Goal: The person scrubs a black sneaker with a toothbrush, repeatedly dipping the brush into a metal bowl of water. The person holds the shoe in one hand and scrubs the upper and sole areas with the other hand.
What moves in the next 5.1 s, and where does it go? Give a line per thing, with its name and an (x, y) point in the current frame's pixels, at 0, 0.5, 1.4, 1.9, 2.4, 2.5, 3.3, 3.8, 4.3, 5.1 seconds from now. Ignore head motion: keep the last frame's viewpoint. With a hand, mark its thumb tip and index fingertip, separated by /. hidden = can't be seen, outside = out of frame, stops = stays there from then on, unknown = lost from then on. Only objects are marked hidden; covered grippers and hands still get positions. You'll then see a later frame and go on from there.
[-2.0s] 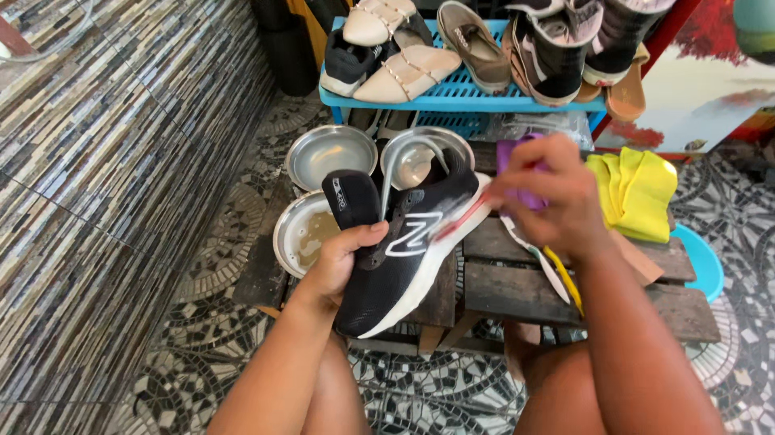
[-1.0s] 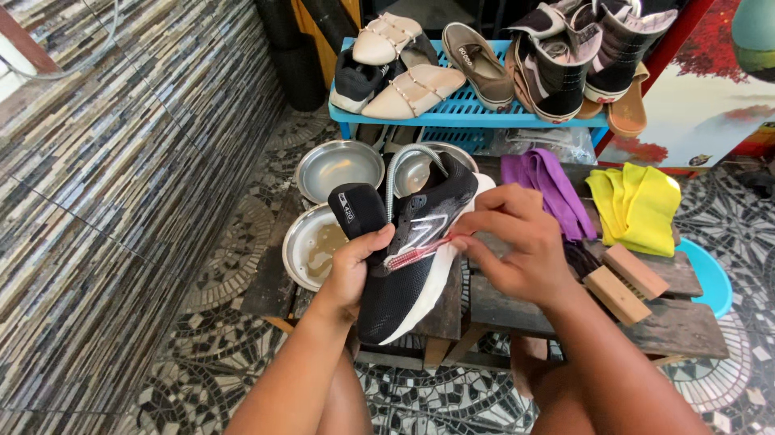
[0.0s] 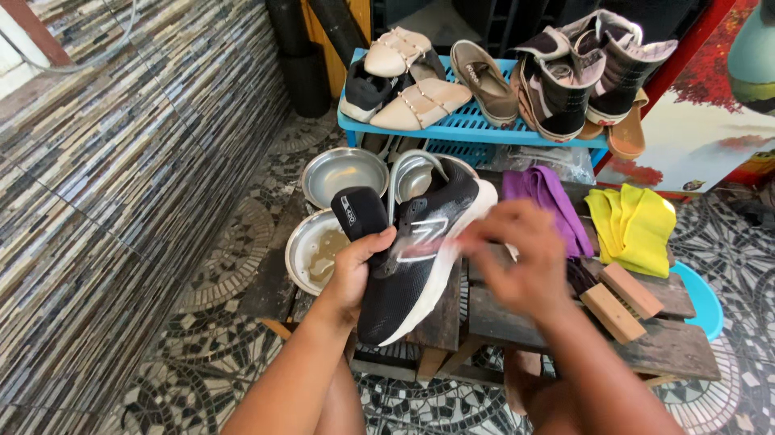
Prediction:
black New Balance sneaker with white sole: (415, 251) (413, 251) (416, 251) (415, 250) (414, 248) (415, 250) (415, 251) (427, 266) (443, 302) (448, 305)
red toothbrush: (446, 244) (430, 269) (492, 219) (478, 226) (462, 237) (475, 210) (447, 240) (494, 230) (481, 241) (482, 282)
left hand: (390, 242)/(408, 234) (386, 239)/(401, 233) (395, 237)/(407, 230) (394, 239)/(406, 231) (392, 236)/(403, 223) (392, 236)/(401, 225) (378, 221)/(415, 211) (395, 244)/(415, 238) (440, 262)/(433, 228) (438, 300)/(447, 272)
right hand: (463, 239)/(466, 236) (446, 261)/(452, 256) (509, 214)/(515, 208) (497, 220)/(500, 216) (468, 232)/(474, 229) (493, 209)/(497, 205) (467, 239)/(470, 235) (507, 229)/(500, 190) (476, 264)/(463, 261) (464, 292)/(472, 281)

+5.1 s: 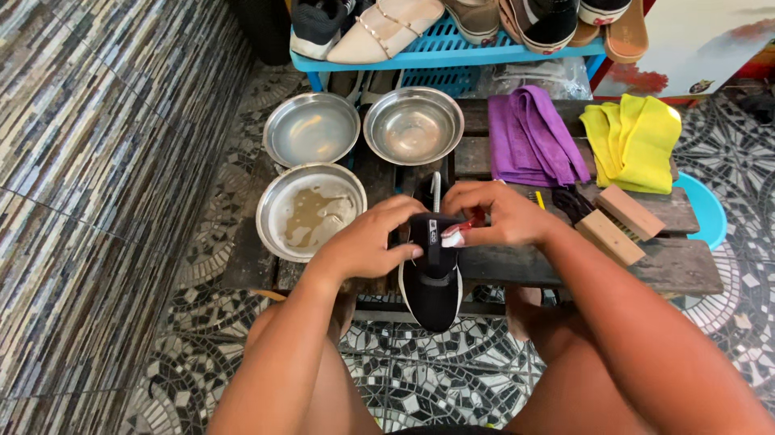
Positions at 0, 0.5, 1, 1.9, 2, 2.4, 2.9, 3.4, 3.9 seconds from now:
red toothbrush: (465, 227) (472, 234) (457, 242) (447, 207) (447, 206) (445, 205) (465, 202) (468, 189) (445, 203)
left hand: (420, 252)/(428, 221) (425, 250)/(406, 243) (427, 261)/(416, 247) (419, 255)/(408, 251) (419, 252)/(405, 254) (431, 252)/(413, 256) (448, 249)/(403, 259) (452, 247)/(405, 252) (454, 261)/(425, 215)
right hand: (447, 240)/(455, 227) (451, 241)/(466, 228) (440, 256)/(447, 231) (434, 229)/(453, 227) (434, 229)/(452, 225) (431, 233)/(447, 230) (449, 248)/(451, 225) (461, 271)/(442, 211) (457, 251)/(444, 220)

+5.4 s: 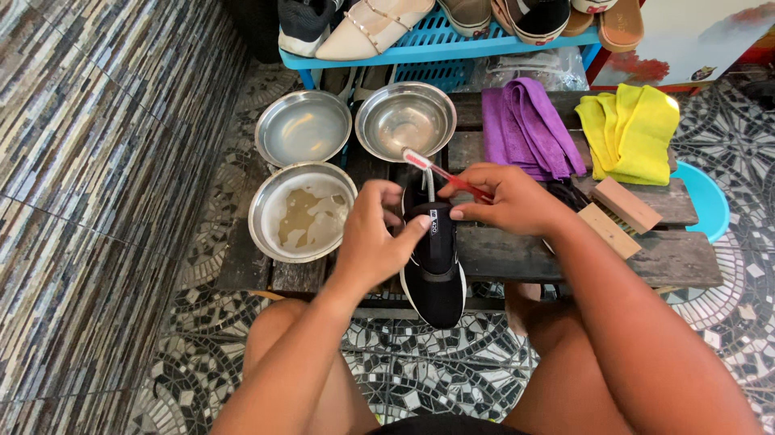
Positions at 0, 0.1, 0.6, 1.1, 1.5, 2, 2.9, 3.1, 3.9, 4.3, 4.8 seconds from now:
black New Balance sneaker with white sole: (432, 254) (433, 255) (428, 251) (410, 244) (403, 240) (402, 241) (399, 238) (396, 239) (403, 240) (398, 244) (394, 240)
red toothbrush: (451, 178) (455, 175) (471, 142) (470, 188) (443, 193) (411, 216) (437, 173) (425, 196) (436, 172) (404, 217) (419, 189)
left hand: (425, 223)/(397, 191) (444, 227)/(389, 194) (448, 253)/(397, 208) (374, 202)/(410, 219) (366, 187)/(410, 206) (374, 197)/(413, 206) (365, 190)/(401, 189) (359, 187)/(397, 187) (370, 193)/(404, 191) (370, 195)/(410, 197) (361, 183)/(399, 184)
right hand: (452, 216)/(447, 196) (457, 215)/(451, 192) (482, 166)/(477, 166) (489, 177)/(497, 172) (458, 193)/(467, 185) (442, 208)/(445, 210) (462, 172)/(465, 167) (452, 188)/(455, 184) (462, 169)/(467, 162) (431, 203)/(434, 201) (449, 175)/(444, 178)

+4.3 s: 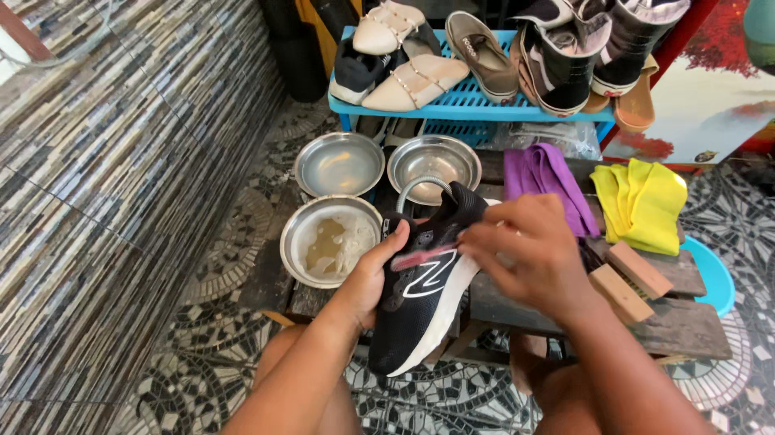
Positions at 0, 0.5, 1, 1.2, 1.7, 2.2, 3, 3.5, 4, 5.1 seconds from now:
black New Balance sneaker with white sole: (426, 278) (422, 273) (422, 272) (419, 269) (418, 269) (414, 265) (412, 265) (413, 263) (418, 262) (413, 265)
red toothbrush: (438, 253) (455, 229) (443, 257) (444, 254) (450, 248) (427, 285) (451, 273) (461, 237) (413, 280) (446, 235)
left hand: (407, 229)/(440, 236) (400, 217)/(431, 222) (398, 222)/(432, 225) (393, 217)/(425, 216) (386, 216)/(421, 215) (384, 218)/(416, 217) (384, 212)/(424, 222) (379, 210)/(416, 211) (391, 218)/(423, 224) (391, 219)/(422, 222)
right hand: (465, 243)/(468, 241) (484, 220)/(479, 222) (470, 253)/(469, 244) (466, 247)/(471, 239) (467, 242)/(473, 236) (440, 274)/(448, 267) (476, 259)/(475, 244) (477, 234)/(483, 226) (437, 268)/(441, 266) (464, 227)/(467, 225)

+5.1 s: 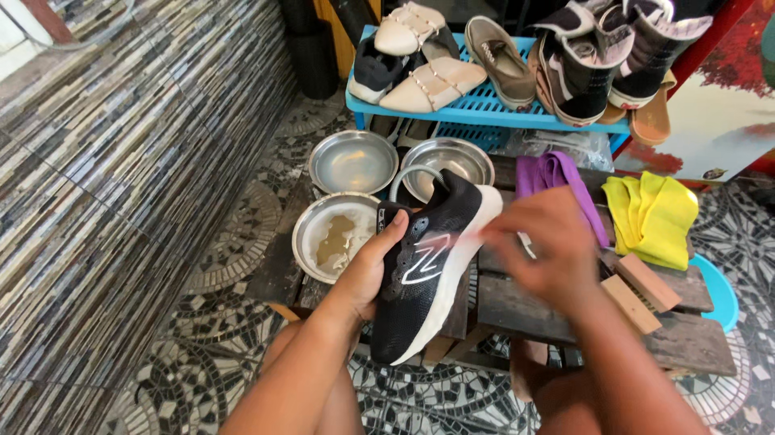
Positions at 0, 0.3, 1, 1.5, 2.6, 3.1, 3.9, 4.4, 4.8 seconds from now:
black New Balance sneaker with white sole: (426, 266) (429, 269) (432, 268) (433, 269) (438, 269) (437, 267) (437, 292) (434, 283) (433, 282)
red toothbrush: (463, 238) (470, 230) (476, 217) (467, 228) (477, 227) (477, 224) (480, 244) (479, 242) (498, 233)
left hand: (408, 219)/(437, 224) (413, 221)/(437, 221) (410, 218)/(439, 220) (407, 214)/(440, 224) (417, 222)/(439, 218) (415, 212)/(449, 214) (427, 234)/(453, 250) (421, 230)/(449, 242) (417, 225)/(451, 237)
right hand: (481, 231)/(484, 228) (492, 229)/(498, 226) (498, 216)/(504, 212) (486, 223)/(487, 226) (496, 223)/(499, 222) (496, 221)/(502, 217) (495, 237)/(503, 231) (503, 233)/(505, 233) (523, 228)/(520, 224)

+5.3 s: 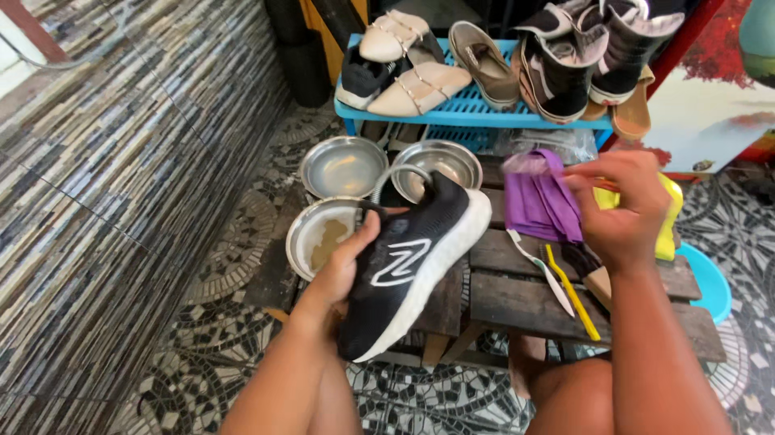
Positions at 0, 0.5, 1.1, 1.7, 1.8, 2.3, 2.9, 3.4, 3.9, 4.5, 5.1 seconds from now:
black New Balance sneaker with white sole: (406, 266) (298, 224) (275, 234) (284, 234) (284, 234) (271, 226) (270, 221) (285, 222) (281, 219) (283, 216) (311, 214)
red toothbrush: (547, 169) (403, 213) (368, 229) (367, 234) (371, 231) (384, 249) (384, 217) (388, 231) (396, 204) (402, 215) (401, 232)
left hand: (372, 213)/(408, 215) (249, 200)/(284, 190) (227, 208)/(263, 201) (239, 205)/(277, 199) (238, 204)/(277, 199) (220, 203)/(256, 193) (217, 204)/(248, 191) (242, 202)/(268, 193) (247, 196)/(280, 176) (230, 211)/(290, 180) (248, 207)/(322, 175)
right hand: (566, 171)/(572, 170) (422, 215)/(423, 211) (383, 235)/(388, 230) (385, 247)/(388, 242) (389, 247)/(394, 243) (399, 256)/(408, 277) (403, 239)/(410, 266) (398, 250)/(402, 287) (409, 233)/(403, 263) (405, 251)/(408, 275) (413, 253)/(412, 289)

